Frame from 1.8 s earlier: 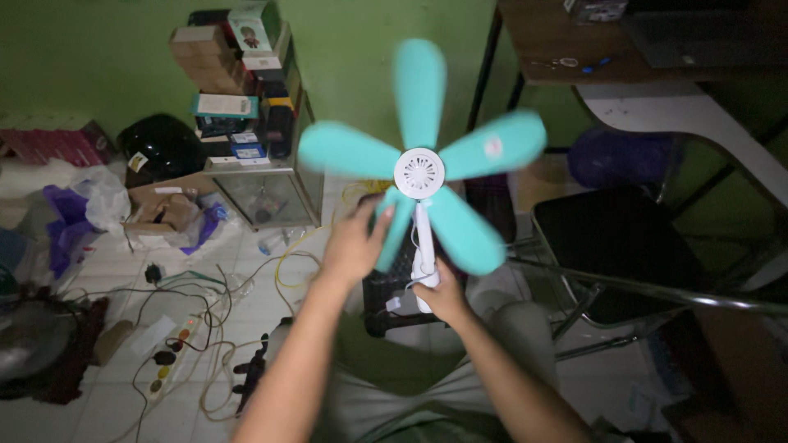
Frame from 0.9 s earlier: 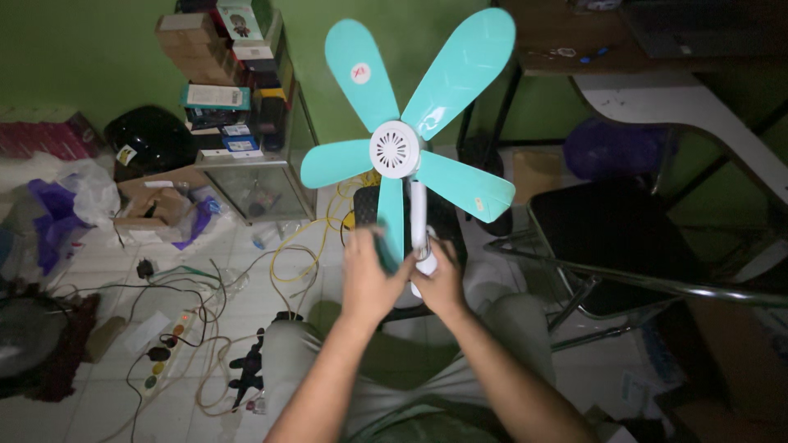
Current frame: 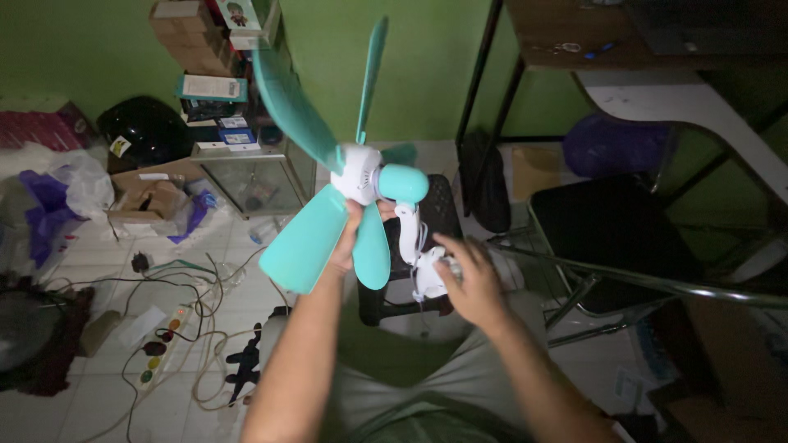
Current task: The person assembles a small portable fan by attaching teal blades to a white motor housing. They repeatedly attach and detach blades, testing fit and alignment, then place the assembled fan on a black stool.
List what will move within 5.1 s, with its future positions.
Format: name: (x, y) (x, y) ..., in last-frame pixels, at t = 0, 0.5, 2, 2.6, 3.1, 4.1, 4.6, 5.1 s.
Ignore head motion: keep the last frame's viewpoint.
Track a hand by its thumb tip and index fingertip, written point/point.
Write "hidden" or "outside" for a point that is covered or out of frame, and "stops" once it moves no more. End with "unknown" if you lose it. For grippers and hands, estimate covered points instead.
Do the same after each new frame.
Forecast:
white clip fan motor housing: (382, 191) (391, 215) (370, 261) (361, 266) (375, 273) (377, 282) stops
short teal blade with broken tip: (305, 240) (303, 226) (313, 262) (337, 218) (419, 240) (420, 309) (411, 310) (409, 309)
plain teal fan blade: (295, 108) (321, 121) (320, 191) (342, 170) (382, 184) (425, 231) (417, 237) (420, 230)
teal fan blade with round sticker: (372, 76) (411, 126) (398, 176) (400, 179) (302, 211) (360, 209) (358, 213) (357, 203)
glossy teal fan blade: (396, 155) (440, 206) (438, 250) (425, 289) (331, 350) (309, 258) (298, 256) (298, 248)
teal fan blade with chevron pattern: (371, 249) (375, 271) (385, 306) (386, 297) (406, 326) (349, 330) (336, 352) (338, 338)
left hand: (351, 196)/(379, 179) (352, 211)/(395, 209) (380, 255)/(361, 233) (354, 256)/(342, 239) (333, 257)/(360, 248) (341, 288)/(353, 279) (363, 304)/(358, 261) (372, 282)/(388, 243)
right hand: (435, 264)/(438, 235) (414, 254)/(417, 217) (397, 280)/(397, 262) (420, 297)/(403, 254) (403, 282)/(415, 256) (397, 278)/(395, 261) (392, 281)/(391, 265) (391, 276)/(390, 258)

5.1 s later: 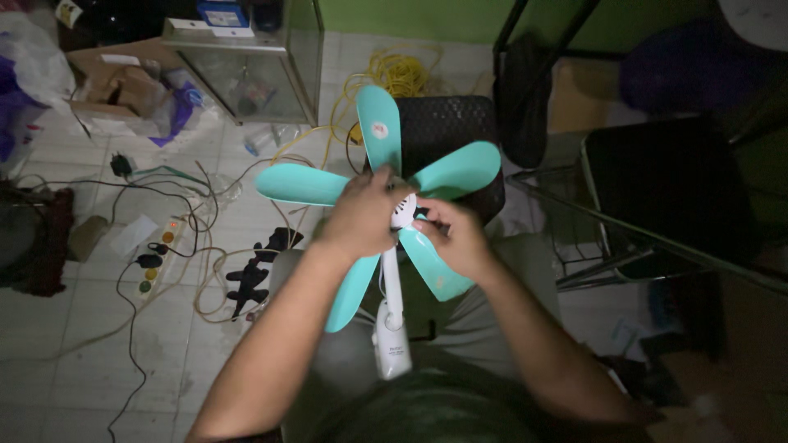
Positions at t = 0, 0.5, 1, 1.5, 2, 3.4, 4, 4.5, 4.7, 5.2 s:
white clip fan motor housing: (394, 234) (430, 113) (430, 75) (425, 64) (425, 66) (426, 78) (425, 76) (421, 77) stops
short teal blade with broken tip: (435, 266) (459, 152) (456, 106) (447, 96) (446, 96) (473, 172) (477, 174) stops
plain teal fan blade: (458, 171) (577, 12) outside outside outside outside outside outside outside (529, 6)
teal fan blade with round sticker: (379, 129) outside outside outside outside outside outside outside outside outside
glossy teal fan blade: (303, 185) (279, 60) (306, 16) outside (320, 13) (326, 8) stops
teal fan blade with chevron pattern: (351, 293) (350, 235) (349, 171) (347, 101) hidden hidden (349, 107) stops
left hand: (394, 233)/(418, 187) (418, 114)/(458, 71) (429, 75)/(457, 42) (420, 54)/(455, 17) (413, 67)/(451, 20) (417, 75)/(451, 34) (412, 64)/(449, 34) (411, 70)/(433, 33) (411, 65)/(433, 36) (411, 73)/(439, 44)
right hand: (414, 223)/(415, 200) (455, 122)/(468, 86) (449, 87)/(459, 76) (444, 72)/(451, 58) (436, 73)/(446, 60) (467, 162)/(480, 131) (475, 163)/(477, 143) (471, 49)/(468, 18) (456, 44)/(448, 23) (463, 45)/(447, 38)

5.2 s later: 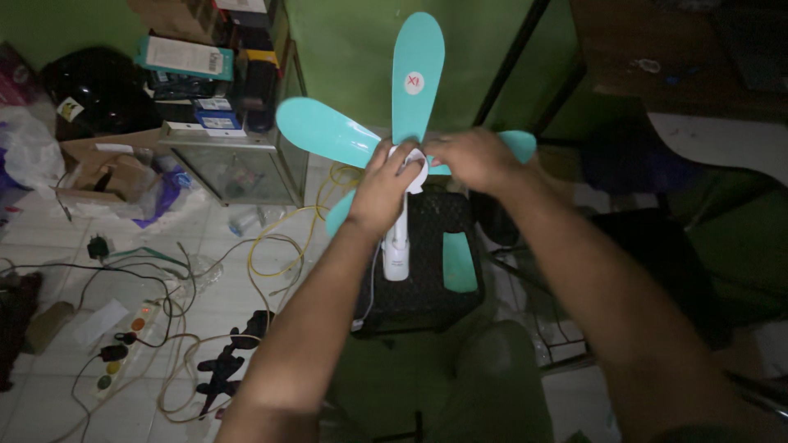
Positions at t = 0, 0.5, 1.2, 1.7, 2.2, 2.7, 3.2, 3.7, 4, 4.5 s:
plain teal fan blade: (492, 150) (504, 158) (539, 165) (492, 216) (465, 250) (461, 257) stops
teal fan blade with round sticker: (415, 80) (427, 81) (421, 83) (411, 95) (412, 98) (415, 97) (426, 104) (461, 112) (474, 131) (477, 149)
glossy teal fan blade: (326, 132) (335, 128) (333, 126) (327, 137) (331, 140) (332, 142) (337, 142) (361, 105) (382, 92) (392, 97)
teal fan blade with chevron pattern: (339, 214) (341, 212) (340, 209) (341, 214) (344, 214) (345, 217) (342, 219) (335, 191) (323, 166) (325, 161)
left hand: (398, 184)/(422, 163) (404, 182)/(428, 164) (397, 184)/(423, 164) (402, 190)/(419, 169) (403, 193)/(421, 171) (399, 195)/(420, 173) (408, 194)/(422, 179) (402, 199)/(423, 180) (424, 202)/(395, 157) (405, 204)/(420, 155)
right hand: (441, 161)/(428, 154) (453, 178)/(439, 157) (502, 164)/(479, 151) (484, 200)/(490, 178) (463, 236)/(473, 221) (459, 241)/(467, 233) (449, 205)/(461, 197) (440, 145)/(444, 129) (445, 156)/(451, 140) (445, 167)/(446, 159)

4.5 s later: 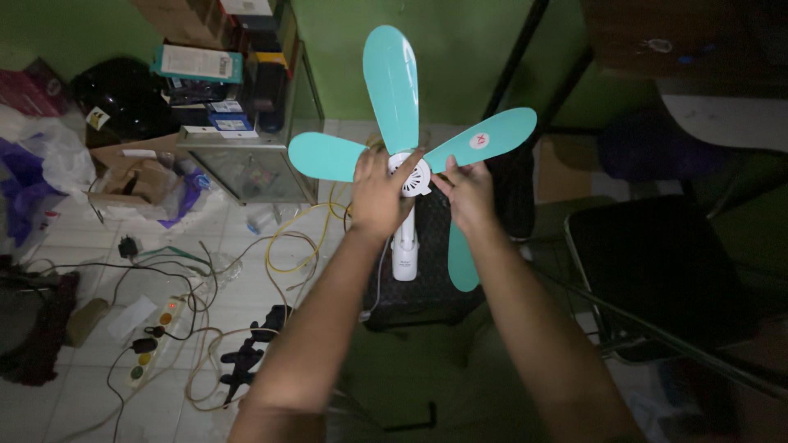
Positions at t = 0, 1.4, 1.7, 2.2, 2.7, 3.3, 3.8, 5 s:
teal fan blade with round sticker: (481, 139) (487, 139) (487, 136) (527, 132) (518, 130) (479, 232) (464, 253) (458, 258)
glossy teal fan blade: (392, 89) (390, 97) (387, 96) (375, 97) (385, 97) (381, 94) (388, 106) (407, 95)
teal fan blade with chevron pattern: (326, 156) (327, 171) (324, 170) (317, 171) (326, 171) (316, 168) (319, 171) (332, 164)
left hand: (409, 197)/(422, 147) (412, 202)/(424, 157) (414, 202)/(422, 158) (407, 205)/(414, 156) (410, 203)/(417, 158) (404, 202)/(411, 156) (405, 205)/(415, 156) (412, 212)/(429, 167)
right hand: (449, 158)/(450, 150) (458, 152)/(460, 145) (457, 153)/(461, 144) (495, 143)/(495, 137) (492, 167)/(512, 143) (513, 211)/(519, 200) (470, 217)/(475, 213) (412, 133)/(420, 109)

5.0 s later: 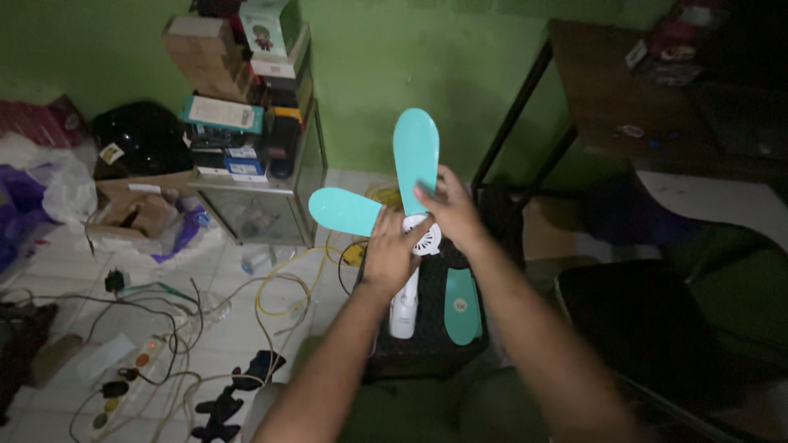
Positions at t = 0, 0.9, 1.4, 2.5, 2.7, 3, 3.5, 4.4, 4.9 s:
white clip fan motor housing: (419, 249) (423, 233) (426, 239) (423, 242) (426, 241) (429, 240) (434, 241) (429, 244) (432, 247)
glossy teal fan blade: (416, 158) (475, 175) (478, 184) (478, 186) (478, 184) (477, 180) (486, 180) (509, 156) (483, 250)
teal fan blade with chevron pattern: (345, 212) (390, 164) (391, 169) (387, 171) (385, 173) stops
left hand: (414, 261)/(432, 220) (432, 248)/(418, 204) (428, 245)/(421, 208) (429, 254)/(420, 215) (430, 254)/(420, 216) (432, 250)/(425, 215) (438, 252)/(428, 219) (435, 255)/(424, 220) (434, 258)/(426, 218)
right hand: (418, 190)/(425, 170) (451, 199)/(447, 188) (454, 202)/(455, 194) (449, 203)/(450, 195) (456, 199)/(455, 192) (456, 198)/(457, 192) (460, 196)/(461, 192) (489, 178)/(490, 172) (504, 252)/(512, 237)

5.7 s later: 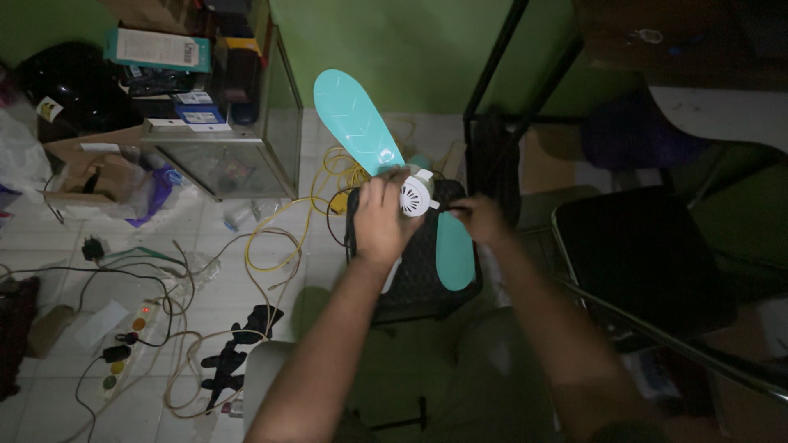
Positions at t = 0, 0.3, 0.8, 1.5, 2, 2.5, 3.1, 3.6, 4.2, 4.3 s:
white clip fan motor housing: (414, 201) (416, 201) (405, 196) (407, 196) (413, 199) (411, 198) (399, 189) (392, 200) (416, 251) (425, 260)
teal fan blade with chevron pattern: (356, 121) (363, 121) (385, 104) (466, 134) (480, 151) (473, 149) (479, 169) (474, 219) (464, 262) (471, 274)
left hand: (418, 214)/(407, 170) (419, 215)/(409, 171) (414, 217)/(415, 175) (422, 211)/(405, 167) (424, 215)/(415, 169) (419, 212)/(408, 169) (422, 223)/(404, 162) (406, 222)/(419, 172) (404, 242)/(448, 208) (411, 251)/(451, 211)
right hand: (454, 214)/(453, 210) (457, 203)/(455, 199) (416, 185)/(415, 158) (424, 186)/(429, 161) (447, 171)/(441, 178) (443, 165)/(439, 175) (449, 180)/(442, 177) (486, 229)/(556, 192) (445, 228)/(445, 212) (446, 231)/(448, 217)

